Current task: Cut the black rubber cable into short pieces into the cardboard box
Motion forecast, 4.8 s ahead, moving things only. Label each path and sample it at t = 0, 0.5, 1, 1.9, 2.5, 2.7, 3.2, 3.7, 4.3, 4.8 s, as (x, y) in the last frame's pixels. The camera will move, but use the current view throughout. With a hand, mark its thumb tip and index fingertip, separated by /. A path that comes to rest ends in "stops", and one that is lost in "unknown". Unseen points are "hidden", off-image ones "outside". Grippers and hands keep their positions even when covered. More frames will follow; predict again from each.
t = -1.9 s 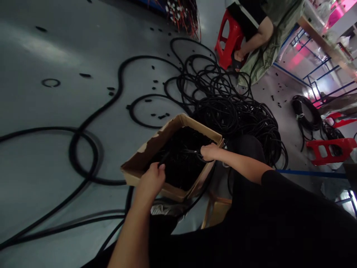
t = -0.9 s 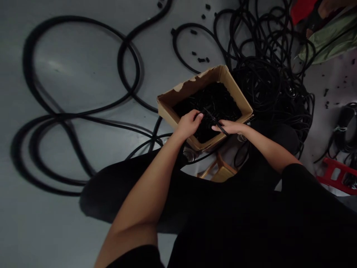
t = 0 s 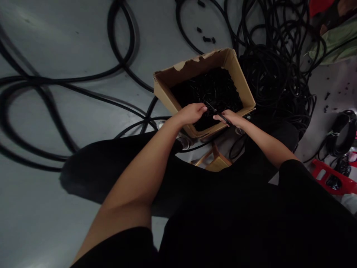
black-handled scissors: (218, 113) (219, 114) (218, 116) (221, 106) (220, 111) (223, 112) (222, 108) (222, 114) (221, 111) (219, 113)
left hand: (206, 109)/(203, 114) (203, 110)/(203, 112) (209, 111)/(208, 116) (205, 109)/(204, 104) (203, 109)/(203, 106) (204, 110)/(207, 109) (203, 109)/(206, 109) (206, 114)/(208, 114) (201, 108)/(202, 107) (206, 107)/(205, 102)
right hand: (208, 117)/(221, 120) (209, 123)/(221, 122) (209, 126)/(219, 124) (208, 114)/(223, 113) (211, 120)/(223, 117) (216, 122)/(224, 122) (211, 116)/(219, 112) (213, 120)/(221, 117) (214, 118)/(221, 117) (214, 119)/(215, 116)

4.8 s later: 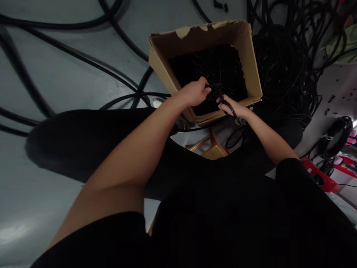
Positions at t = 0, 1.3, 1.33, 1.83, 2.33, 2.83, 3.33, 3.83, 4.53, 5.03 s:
long black rubber cable: (210, 87) (214, 89) (214, 89) (210, 87) (212, 91) (214, 92) (215, 91) (213, 91) (211, 89) (214, 95)
left hand: (210, 91)/(209, 85) (213, 93)/(215, 88) (213, 93)/(214, 88) (213, 93)/(211, 86) (213, 96)/(213, 92) (215, 97)/(215, 92) (213, 93)/(214, 94) (211, 92)/(212, 93) (213, 96)/(212, 90) (217, 100)/(216, 93)
right hand: (216, 105)/(218, 102) (207, 96)/(218, 100) (207, 96)/(218, 100) (212, 101)/(217, 103) (215, 104)/(217, 103) (211, 101)/(216, 102) (204, 94)/(216, 99) (204, 102)/(218, 102) (217, 105)/(217, 101) (212, 104)/(215, 105)

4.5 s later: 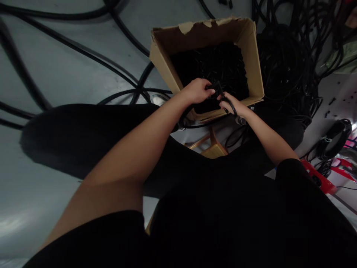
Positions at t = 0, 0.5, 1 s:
left hand: (215, 95)/(214, 88) (219, 99)/(217, 92) (218, 96)/(222, 89)
right hand: (218, 104)/(218, 100) (213, 103)/(216, 103) (214, 96)/(220, 98)

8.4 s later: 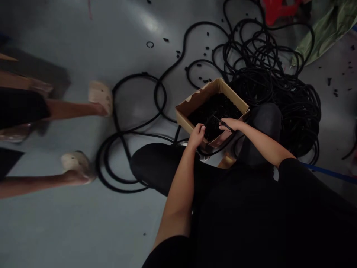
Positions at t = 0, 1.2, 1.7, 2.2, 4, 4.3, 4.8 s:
left hand: (206, 125)/(205, 128) (209, 131)/(212, 130) (206, 130)/(210, 128) (210, 133)/(211, 133) (208, 132)/(210, 130) (207, 132)/(209, 131) (210, 134)/(212, 133)

